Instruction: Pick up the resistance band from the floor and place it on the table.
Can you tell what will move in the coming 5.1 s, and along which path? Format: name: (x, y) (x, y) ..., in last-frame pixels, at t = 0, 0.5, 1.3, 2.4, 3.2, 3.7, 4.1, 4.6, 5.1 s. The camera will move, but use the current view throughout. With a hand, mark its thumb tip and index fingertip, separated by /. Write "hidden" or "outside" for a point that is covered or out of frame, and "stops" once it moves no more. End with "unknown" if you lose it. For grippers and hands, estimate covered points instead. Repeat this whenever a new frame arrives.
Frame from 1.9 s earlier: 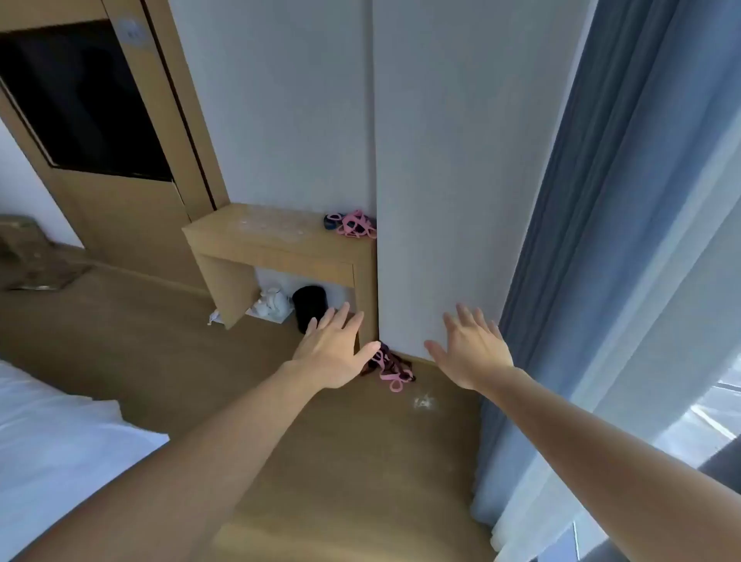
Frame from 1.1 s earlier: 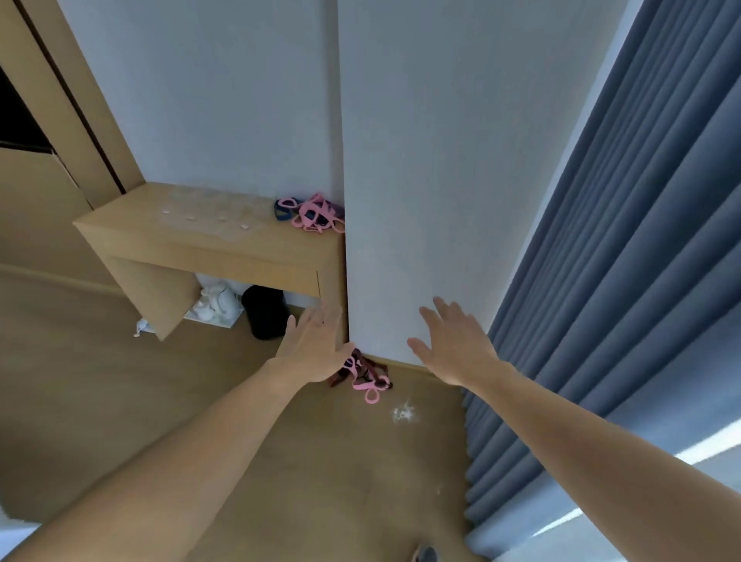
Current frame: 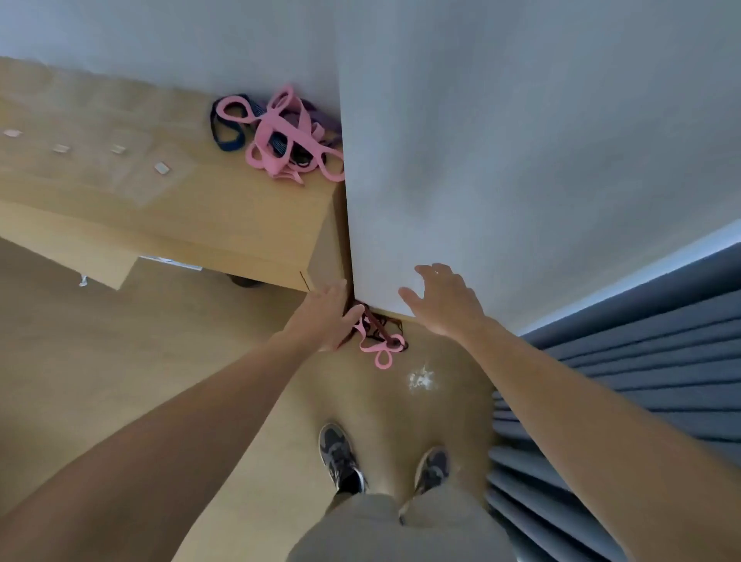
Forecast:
pink resistance band: (376, 344) (376, 344) (376, 344) (374, 369) (388, 370) (390, 379) (382, 348) (196, 222) (193, 187)
black resistance band: (375, 328) (375, 328) (375, 328) (377, 351) (389, 342) (387, 331) (370, 291) (207, 158) (215, 138)
red striped strap with hooks: (377, 324) (377, 324) (377, 324) (378, 312) (372, 267) (359, 206) (308, 124) outside (232, 33)
left hand: (359, 306)/(340, 282) (357, 306)/(357, 318) (359, 309)/(354, 315) (377, 317)/(381, 325) (371, 285)/(391, 285) (365, 228)/(410, 232) (325, 145)/(384, 147) (157, 14)/(249, 45) (201, 62)/(228, 64)
right hand: (405, 287)/(419, 266) (405, 307)/(405, 313) (409, 320)/(404, 332) (376, 319)/(375, 322) (379, 279)/(378, 278) (366, 240)/(374, 220) (335, 169)/(338, 132) (152, 19)/(168, 16) (190, 50)/(197, 54)

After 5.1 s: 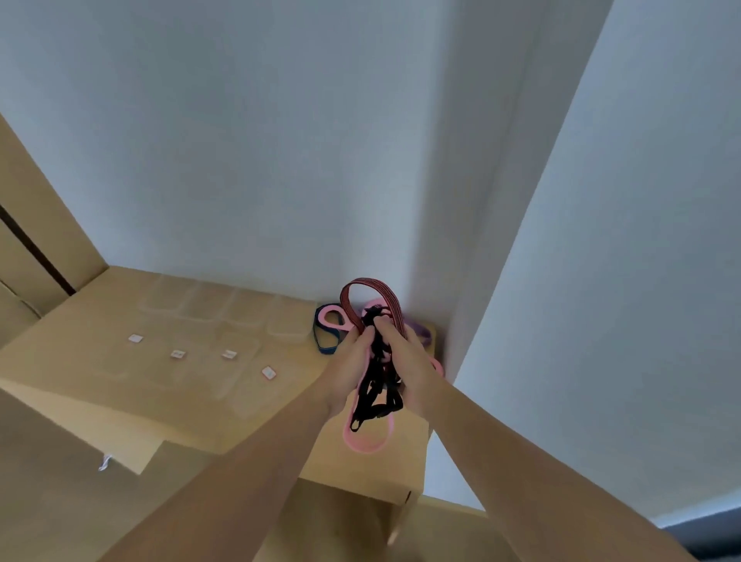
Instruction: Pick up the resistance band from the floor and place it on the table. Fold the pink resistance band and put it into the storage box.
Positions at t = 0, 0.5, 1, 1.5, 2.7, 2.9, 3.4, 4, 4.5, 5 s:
pink resistance band: (366, 436) (366, 381) (347, 352) (339, 339) (348, 266) (358, 253) (379, 236) (379, 271) (366, 304) (360, 316)
black resistance band: (377, 382) (377, 356) (375, 334) (364, 338) (385, 314) stops
red striped strap with hooks: (380, 291) (379, 304) (386, 309) (363, 352) (355, 372) (355, 372) (355, 372) (355, 372) (355, 372) (349, 372)
left hand: (375, 326)/(388, 321) (375, 323)/(381, 320) (370, 305)/(365, 319) (350, 316)/(351, 316) (355, 247)/(366, 252) (366, 277)/(372, 277) (384, 281)/(387, 290) (373, 270)/(374, 283) (368, 308)/(374, 312) (361, 326)/(368, 324)
right hand: (374, 321)/(372, 319) (372, 314)/(380, 315) (381, 295)/(393, 322) (370, 304)/(372, 308) (350, 249)/(347, 248) (359, 233)/(356, 231) (382, 197)/(381, 200) (385, 255)/(382, 259) (374, 297)/(378, 304) (363, 335)/(372, 343)

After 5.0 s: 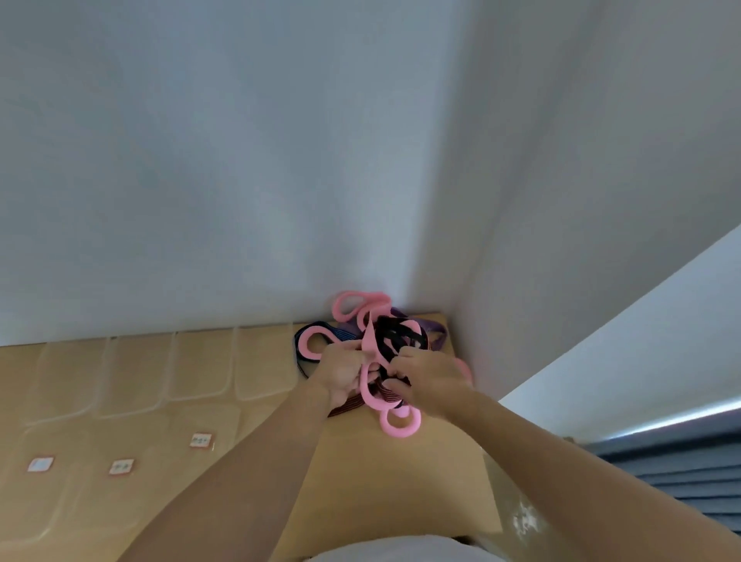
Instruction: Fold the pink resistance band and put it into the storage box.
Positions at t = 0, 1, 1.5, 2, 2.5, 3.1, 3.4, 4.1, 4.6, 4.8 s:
pink resistance band: (370, 348) (362, 344) (373, 344) (368, 337) (362, 336) (379, 341) (367, 335) (363, 291) (376, 272) (383, 283)
black resistance band: (398, 337) (398, 337) (398, 337) (404, 341) (393, 343) (402, 352) (395, 349) (410, 364) stops
red striped strap with hooks: (361, 400) (402, 372) (414, 361) (354, 400) stops
left hand: (375, 359)/(383, 352) (356, 348)/(362, 333) (376, 354)/(376, 340) (372, 343)/(371, 334) (366, 337)/(366, 327) (383, 346)/(387, 325) (371, 339)/(373, 322) (360, 284)/(368, 261) (380, 235)/(388, 221) (380, 237)/(384, 223)
right hand: (387, 376)/(398, 380) (439, 368)/(438, 367) (446, 350)/(436, 356) (388, 385)/(392, 367) (399, 368)/(403, 357) (404, 380)/(399, 361) (414, 391)/(402, 368) (397, 314)/(390, 296) (397, 270)/(371, 264) (391, 281)/(370, 274)

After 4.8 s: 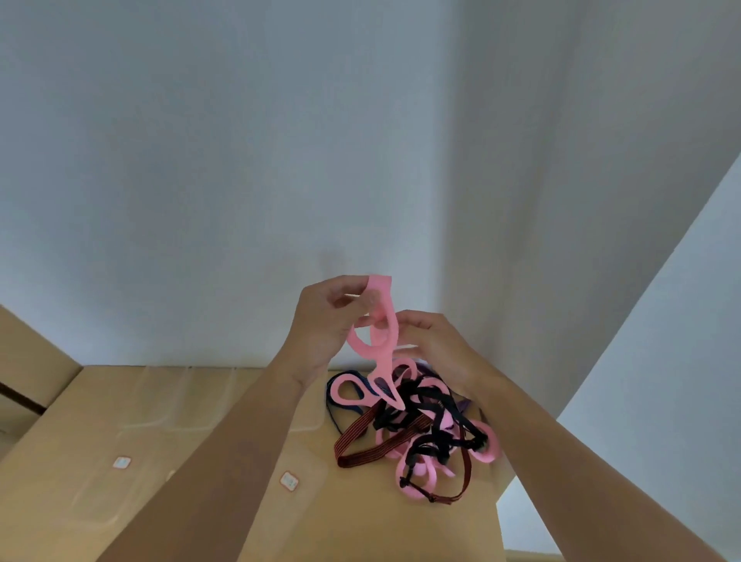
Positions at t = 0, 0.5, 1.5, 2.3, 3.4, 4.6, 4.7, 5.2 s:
pink resistance band: (381, 333) (393, 358) (334, 333) (318, 367) (323, 368) (316, 381) (316, 385) (300, 375)
left hand: (376, 294)/(381, 284) (374, 305)/(377, 298) (315, 295)/(327, 290) (303, 309)/(306, 296) (307, 388)/(313, 353) (313, 376)/(336, 375) (313, 385)/(334, 371) (304, 363)/(288, 387)
right hand: (390, 332)/(374, 325) (402, 359)/(399, 367) (346, 351)/(345, 343) (328, 381)/(323, 389) (327, 352)/(321, 352) (345, 386)/(315, 364) (328, 400)/(326, 359) (293, 384)/(299, 387)

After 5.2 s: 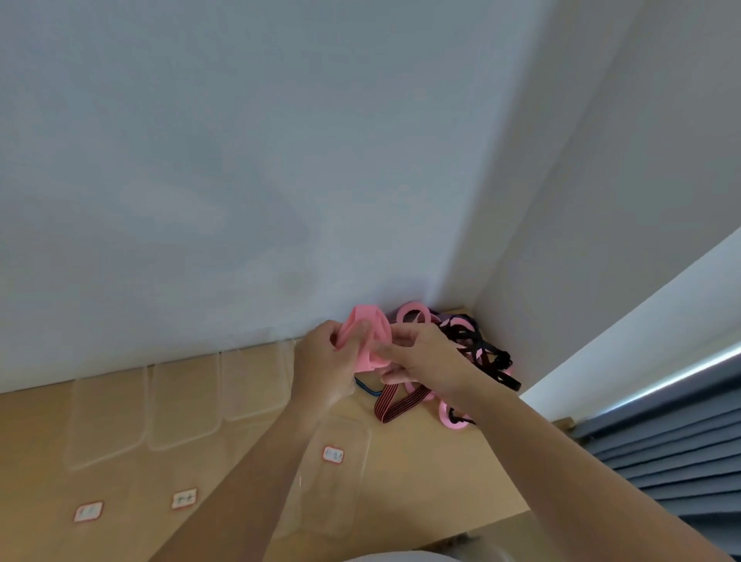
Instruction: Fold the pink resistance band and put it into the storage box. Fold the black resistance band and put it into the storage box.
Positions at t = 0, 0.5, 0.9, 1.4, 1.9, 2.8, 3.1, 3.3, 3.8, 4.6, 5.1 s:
pink resistance band: (366, 336) (326, 348) (315, 352) stops
black resistance band: (477, 349) (477, 349) (477, 349) (477, 349) (477, 349) (477, 349) (477, 349) (477, 349) (477, 349) (611, 364) (679, 373)
left hand: (363, 322)/(348, 353) (320, 348)/(315, 355) (311, 349)/(310, 354) (309, 337)/(309, 336) (307, 341)/(312, 332) (309, 372)/(311, 351) (321, 352)/(318, 352) (306, 343)/(306, 345) (351, 338)/(339, 316) (430, 362)/(423, 348) (454, 387)/(450, 382)
right hand: (369, 347)/(370, 349) (339, 352)/(340, 361) (338, 396)/(333, 383) (354, 398)/(334, 396) (359, 396)/(341, 398) (354, 396)/(337, 396) (338, 393)/(330, 394) (338, 381)/(337, 389) (375, 354)/(380, 337) (491, 370)/(495, 385) (470, 368)/(462, 373)

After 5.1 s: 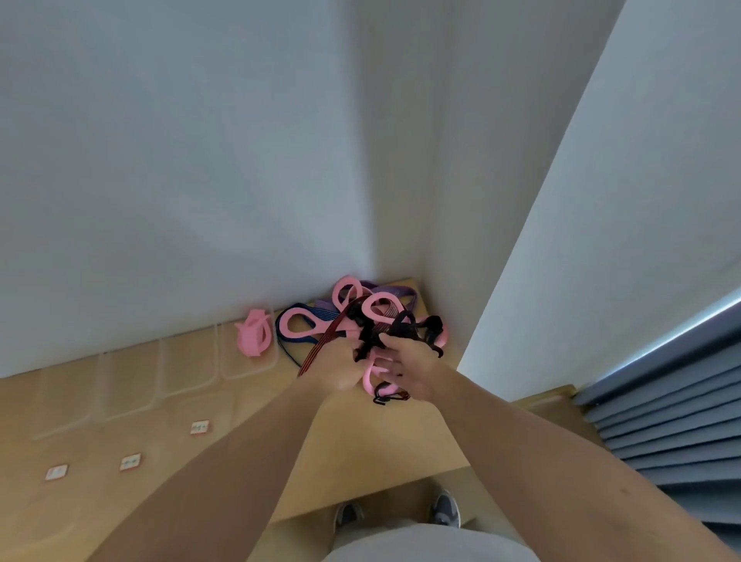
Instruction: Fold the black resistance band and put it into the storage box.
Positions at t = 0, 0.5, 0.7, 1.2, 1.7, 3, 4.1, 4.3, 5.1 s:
black resistance band: (394, 331) (375, 309) (367, 289) (345, 244) (363, 266) (411, 309) (379, 325) (364, 315) (353, 243)
left hand: (368, 358)/(369, 353) (384, 338)/(380, 341) (372, 335)/(372, 334) (316, 274)/(326, 272) (322, 249)/(337, 255) (332, 344)/(334, 345) (332, 311)/(333, 329) (321, 289)/(329, 310) (341, 195)/(318, 250)
right hand: (380, 338)/(374, 344) (385, 303)/(386, 308) (381, 278)/(384, 284) (365, 242)/(363, 247) (333, 325)/(344, 318) (370, 331)/(377, 333) (358, 343)/(347, 332) (355, 328)/(352, 308) (333, 234)/(352, 249)

